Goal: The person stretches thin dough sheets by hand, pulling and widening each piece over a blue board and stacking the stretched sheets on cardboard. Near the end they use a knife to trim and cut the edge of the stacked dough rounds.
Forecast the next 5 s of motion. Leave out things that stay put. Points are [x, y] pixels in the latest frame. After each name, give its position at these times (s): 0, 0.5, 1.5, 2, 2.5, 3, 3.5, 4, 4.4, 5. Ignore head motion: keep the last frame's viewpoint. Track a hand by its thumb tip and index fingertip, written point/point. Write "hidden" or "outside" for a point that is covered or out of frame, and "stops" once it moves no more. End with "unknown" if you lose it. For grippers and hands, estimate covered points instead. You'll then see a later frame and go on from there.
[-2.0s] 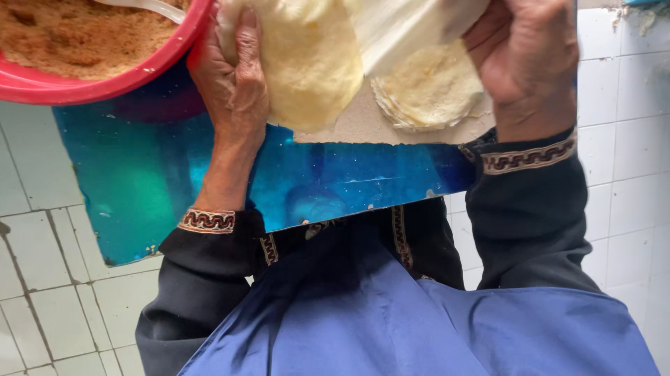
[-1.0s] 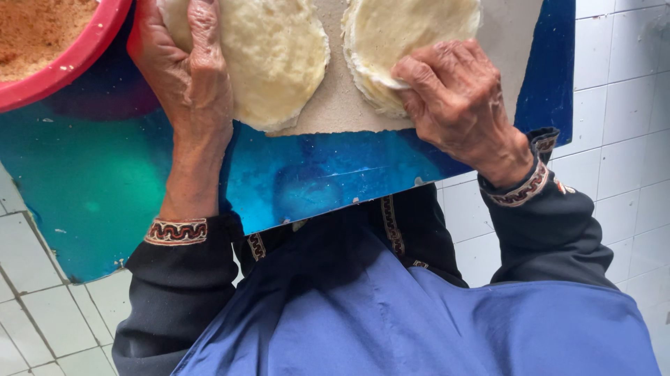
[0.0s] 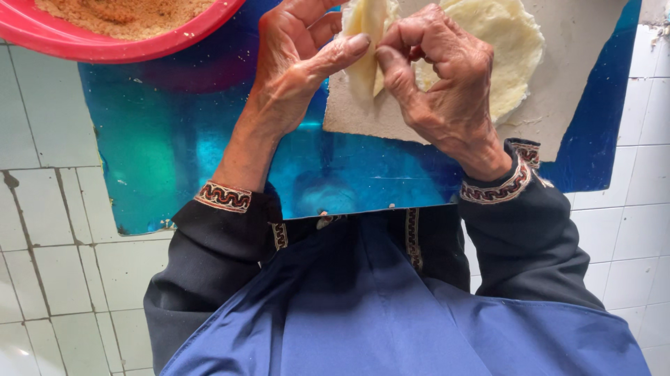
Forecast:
bunch of round dough sheets: [366, 44] [374, 44] [384, 47] [381, 50] [385, 46] [377, 42] [374, 34] [383, 37] stops
left hand: [365, 47]/outside [348, 24]/[367, 1] [375, 45]/[384, 15] [382, 37]/outside [386, 36]/outside [362, 14]/outside [403, 63]/[385, 11] [371, 32]/outside [372, 11]/outside [371, 30]/outside
right hand: [371, 55]/[390, 41] [385, 49]/[391, 38] [405, 36]/[392, 33] [405, 41]/[407, 33] [415, 34]/[406, 30] [393, 55]/[399, 40] [394, 45]/[392, 39] [418, 15]/[402, 32] [425, 10]/[411, 26] [434, 6]/[417, 23]

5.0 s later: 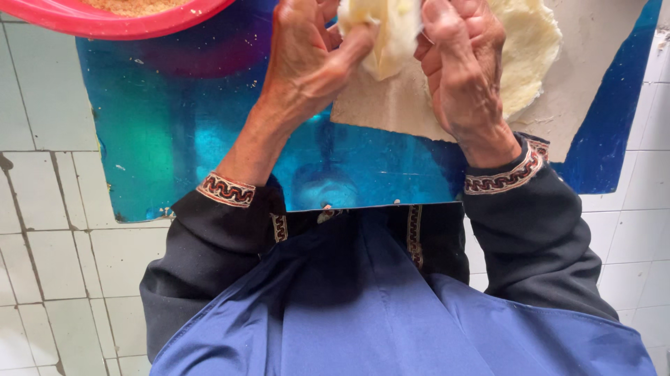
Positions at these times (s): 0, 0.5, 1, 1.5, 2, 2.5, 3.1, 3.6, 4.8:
bunch of round dough sheets: [379, 31] [382, 38] [385, 35] [381, 41] [375, 48] [380, 47] [375, 38] [359, 69] [314, 115]
thin round dough sheet: hidden hidden hidden hidden hidden hidden hidden [386, 102] [505, 32]
left hand: [369, 28]/outside [383, 44]/[373, 12] [387, 18]/[375, 5] [396, 26]/[386, 9] [389, 24]/[386, 2] [387, 26]/[379, 9] [388, 45]/[361, 33] [360, 88]/[348, 83] [272, 99]/[281, 68]
right hand: [434, 5]/[416, 22] [430, 10]/[418, 29] [428, 11]/[417, 23] [410, 21]/[417, 19] [405, 23]/[412, 11] [423, 16]/[419, 12] [418, 7]/[413, 16] [387, 98]/[389, 72] [528, 42]/[541, 28]

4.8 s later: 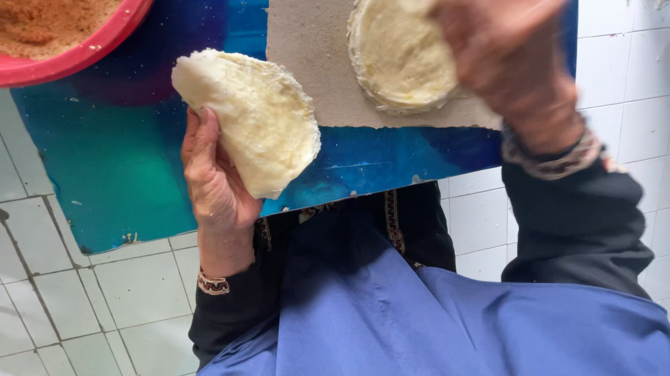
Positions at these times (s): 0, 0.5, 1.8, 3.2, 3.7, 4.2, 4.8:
bunch of round dough sheets: [254, 120] [259, 122] [307, 147] [270, 118] [271, 118] [276, 124] [279, 131]
thin round dough sheet: [424, 8] [415, 40] [407, 38] stops
left hand: [206, 112]/[213, 80] [214, 116]/[220, 85] [291, 143]/[253, 109] [263, 180]/[264, 152] [254, 173]/[259, 155] [287, 193]/[286, 175] [265, 181]/[275, 157]
right hand: [444, 14]/outside [400, 80]/[405, 72] [334, 102]/[318, 105] [295, 164]/[297, 155] [287, 186]/[286, 174] [291, 181]/[290, 157] [302, 164]/[301, 161]

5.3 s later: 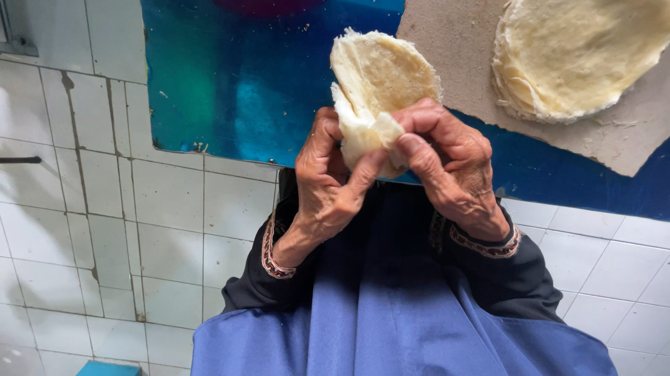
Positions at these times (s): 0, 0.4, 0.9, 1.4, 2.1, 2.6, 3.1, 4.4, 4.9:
bunch of round dough sheets: [381, 99] [377, 103] [383, 113] [387, 114] [386, 113] [384, 107] [383, 113] [331, 92] [352, 81]
thin round dough sheet: hidden hidden hidden hidden hidden hidden hidden [422, 96] [542, 101]
left hand: [382, 152]/[363, 135] [367, 152]/[352, 139] [361, 138]/[343, 138] [372, 140]/[349, 141] [381, 152]/[359, 101] [354, 141]/[367, 113] [389, 148]/[351, 100] [299, 87]/[288, 84] [289, 91]/[276, 92]
right hand: [403, 141]/[398, 132] [392, 152]/[403, 105] [410, 133]/[415, 110] [421, 121]/[421, 99] [402, 131]/[411, 123] [375, 127]/[403, 108] [396, 112]/[408, 109] [467, 93]/[458, 79] outside/[667, 78]

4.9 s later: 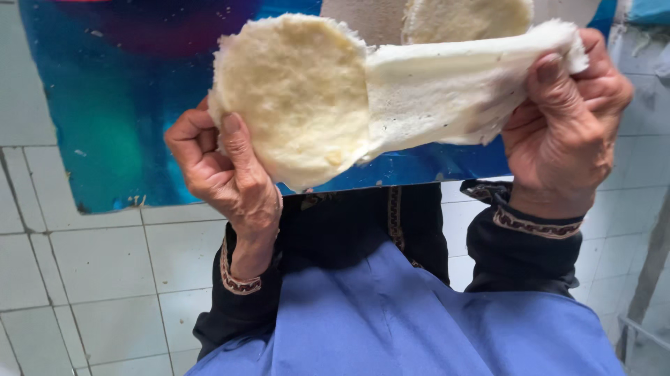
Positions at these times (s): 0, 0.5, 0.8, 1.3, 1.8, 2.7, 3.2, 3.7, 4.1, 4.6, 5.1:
bunch of round dough sheets: [293, 99] [279, 120] [284, 120] [295, 115] [285, 99] [321, 148] [288, 93] [279, 94] [279, 92] [283, 96] [278, 99]
thin round dough sheet: [461, 89] [510, 16] [467, 25] [469, 32] stops
left hand: [233, 119]/[220, 122] [229, 123]/[208, 122] [234, 121]/[212, 120] [250, 116]/[244, 101] [276, 124]/[259, 83] [294, 138]/[278, 123] [253, 98]/[244, 79] [267, 133]/[236, 73] [280, 135]/[240, 89] [275, 136]/[236, 97] [271, 126]/[214, 93]
right hand: [561, 58]/[544, 55] [490, 25]/[486, 6] [436, 47]/[450, 27] [406, 101]/[416, 72] [312, 175]/[299, 143] [312, 118]/[323, 99] [283, 134]/[279, 102] [288, 120]/[294, 107] [293, 135]/[294, 113] [313, 108]/[300, 107] [329, 94]/[315, 95]

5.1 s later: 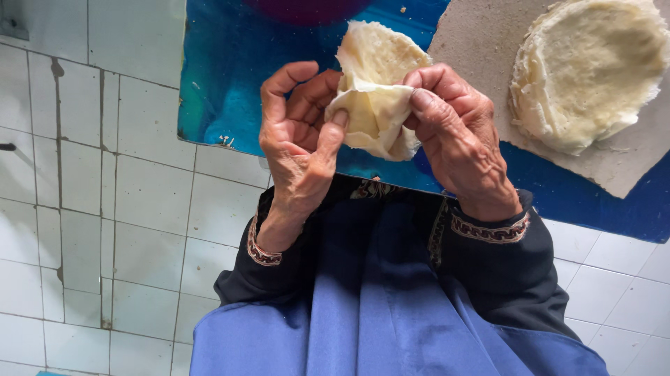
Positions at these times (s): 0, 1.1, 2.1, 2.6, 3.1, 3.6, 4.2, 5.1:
bunch of round dough sheets: [379, 89] [362, 99] [313, 87] [322, 82] stops
thin round dough sheet: hidden [403, 98] [430, 83] [543, 53] [371, 111] [377, 112] [373, 109] [374, 106]
left hand: [352, 114]/[312, 69] [357, 93]/[343, 53] [276, 78]/[276, 78] [337, 100]/[305, 76] [364, 137]/[354, 126] [381, 158]/[365, 134] [379, 154]/[370, 138] [372, 172]/[364, 163]
right hand: [420, 98]/[405, 95] [426, 87]/[426, 73] [487, 72]/[482, 57] [541, 71]/[568, 39] [377, 156]/[382, 134] [383, 160]/[386, 145] [389, 151]/[387, 141] [383, 157]/[382, 147]

